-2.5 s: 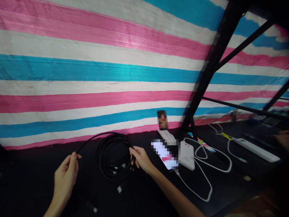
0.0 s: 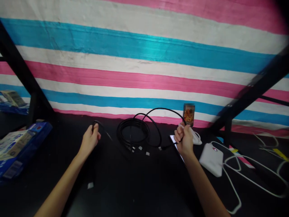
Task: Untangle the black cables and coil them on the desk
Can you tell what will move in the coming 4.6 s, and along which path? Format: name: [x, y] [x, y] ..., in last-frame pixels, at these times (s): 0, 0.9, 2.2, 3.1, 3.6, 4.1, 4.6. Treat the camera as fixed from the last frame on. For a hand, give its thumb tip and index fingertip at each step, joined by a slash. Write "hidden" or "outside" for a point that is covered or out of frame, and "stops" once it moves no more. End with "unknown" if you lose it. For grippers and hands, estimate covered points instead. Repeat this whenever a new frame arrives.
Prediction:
black cable: [147, 124] [128, 148] [133, 130] [132, 157] [137, 148] [141, 138] [132, 124]
left hand: [99, 125]/[98, 133] [115, 133]/[116, 136] [125, 130]/[122, 129] [129, 136]/[128, 134] [128, 134]/[129, 141] [135, 142]/[133, 143] [130, 134]/[126, 129]
right hand: [188, 123]/[181, 123] [136, 151]/[135, 139] [140, 135]/[141, 132] [140, 140]/[139, 131] [151, 130]/[146, 129] [157, 126]/[154, 124] [145, 128]/[144, 123]

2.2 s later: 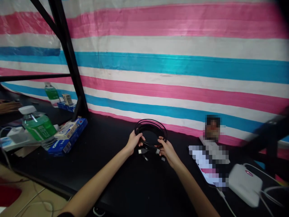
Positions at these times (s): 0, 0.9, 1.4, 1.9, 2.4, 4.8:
black cable: [151, 134] [149, 158] [154, 151] [158, 142] [150, 128] [150, 137]
left hand: [144, 132]/[141, 132] [148, 138]/[147, 137] [147, 136]/[147, 143] [153, 144]/[150, 146] [148, 136]/[144, 132] unknown
right hand: [158, 139]/[158, 138] [157, 143]/[157, 136] [169, 136]/[163, 134] [175, 134]/[172, 131] [162, 133]/[161, 129] [217, 141]/[218, 132]

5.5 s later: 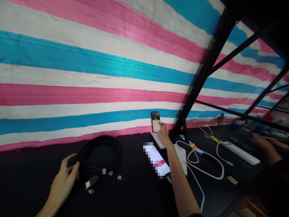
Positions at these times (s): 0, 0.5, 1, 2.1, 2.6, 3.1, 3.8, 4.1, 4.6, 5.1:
black cable: [98, 159] [98, 159] [66, 168] outside outside outside outside outside [83, 172] [87, 174]
black cable: [101, 155] [101, 155] [66, 166] outside [1, 182] stops
black cable: [101, 156] [101, 156] [66, 168] outside outside stops
right hand: [160, 131]/[159, 124] [122, 134]/[124, 141] [100, 155]/[97, 151] [98, 160]/[95, 162] [97, 163]/[95, 163] [97, 163]/[96, 161] [97, 163]/[95, 163] [97, 164]/[95, 162] [106, 148]/[97, 157] [101, 156]/[97, 154]

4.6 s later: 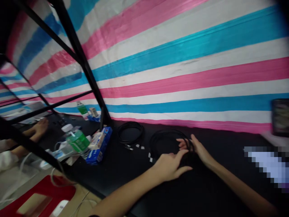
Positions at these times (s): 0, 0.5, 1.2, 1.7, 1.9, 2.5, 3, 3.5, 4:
black cable: [171, 148] [174, 151] [172, 147] [177, 155] [179, 158] [173, 148] [192, 125] [180, 155] [181, 160]
left hand: [194, 170]/[188, 150] [162, 137]/[159, 128] [150, 128]/[150, 130] [159, 135]/[159, 135] [159, 135]/[160, 135] [152, 131]/[154, 132] [128, 124]/[133, 127] [158, 134]/[160, 140] [166, 146]/[165, 142]
right hand: [189, 135]/[179, 141] [185, 140]/[179, 138] [199, 151]/[192, 146] [205, 147]/[199, 140] [210, 146]/[205, 140] [203, 146]/[195, 141] outside/[277, 127] [212, 140]/[202, 139] [193, 156]/[195, 143]

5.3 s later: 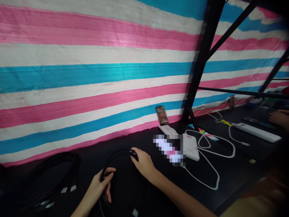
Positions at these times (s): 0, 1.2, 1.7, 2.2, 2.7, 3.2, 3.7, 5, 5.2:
black cable: [123, 178] [109, 174] [115, 161] [116, 161] [114, 162] [113, 161] [112, 158] [114, 151] [114, 151]
left hand: [115, 171]/[115, 169] [94, 164]/[90, 175] [111, 169]/[110, 170] [107, 167]/[105, 164] [101, 164]/[94, 160] [99, 163]/[94, 160] [103, 167]/[102, 161] [79, 167]/[72, 161] [69, 168]/[61, 168]
right hand: [133, 156]/[130, 150] [121, 171]/[115, 179] [127, 160]/[121, 162] [125, 163]/[126, 156] [127, 159]/[127, 156] [129, 160]/[130, 151] [125, 166]/[124, 156] [128, 166]/[122, 160] [128, 166]/[122, 160]

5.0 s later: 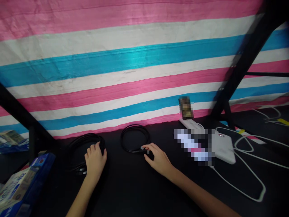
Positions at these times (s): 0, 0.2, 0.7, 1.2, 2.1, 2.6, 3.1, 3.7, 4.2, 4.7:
black cable: [86, 152] [85, 151] [78, 145] [103, 149] [113, 159] [113, 158] [116, 156] [120, 156] [125, 150] [130, 143]
left hand: [104, 148]/[99, 143] [97, 148]/[91, 147] [89, 141]/[86, 144] [106, 147]/[105, 144] [100, 152]/[98, 145] [100, 151]/[93, 144] [100, 145]/[99, 140] [106, 143]/[103, 144] [101, 141]/[106, 151] [90, 143]/[97, 153]
right hand: [148, 155]/[143, 149] [148, 155]/[143, 149] [148, 154]/[142, 149] [147, 150]/[143, 146] [140, 162]/[139, 167] [138, 167]/[133, 161] [140, 165]/[134, 159] [137, 169]/[134, 166] [154, 137]/[150, 141] [164, 132]/[158, 132]

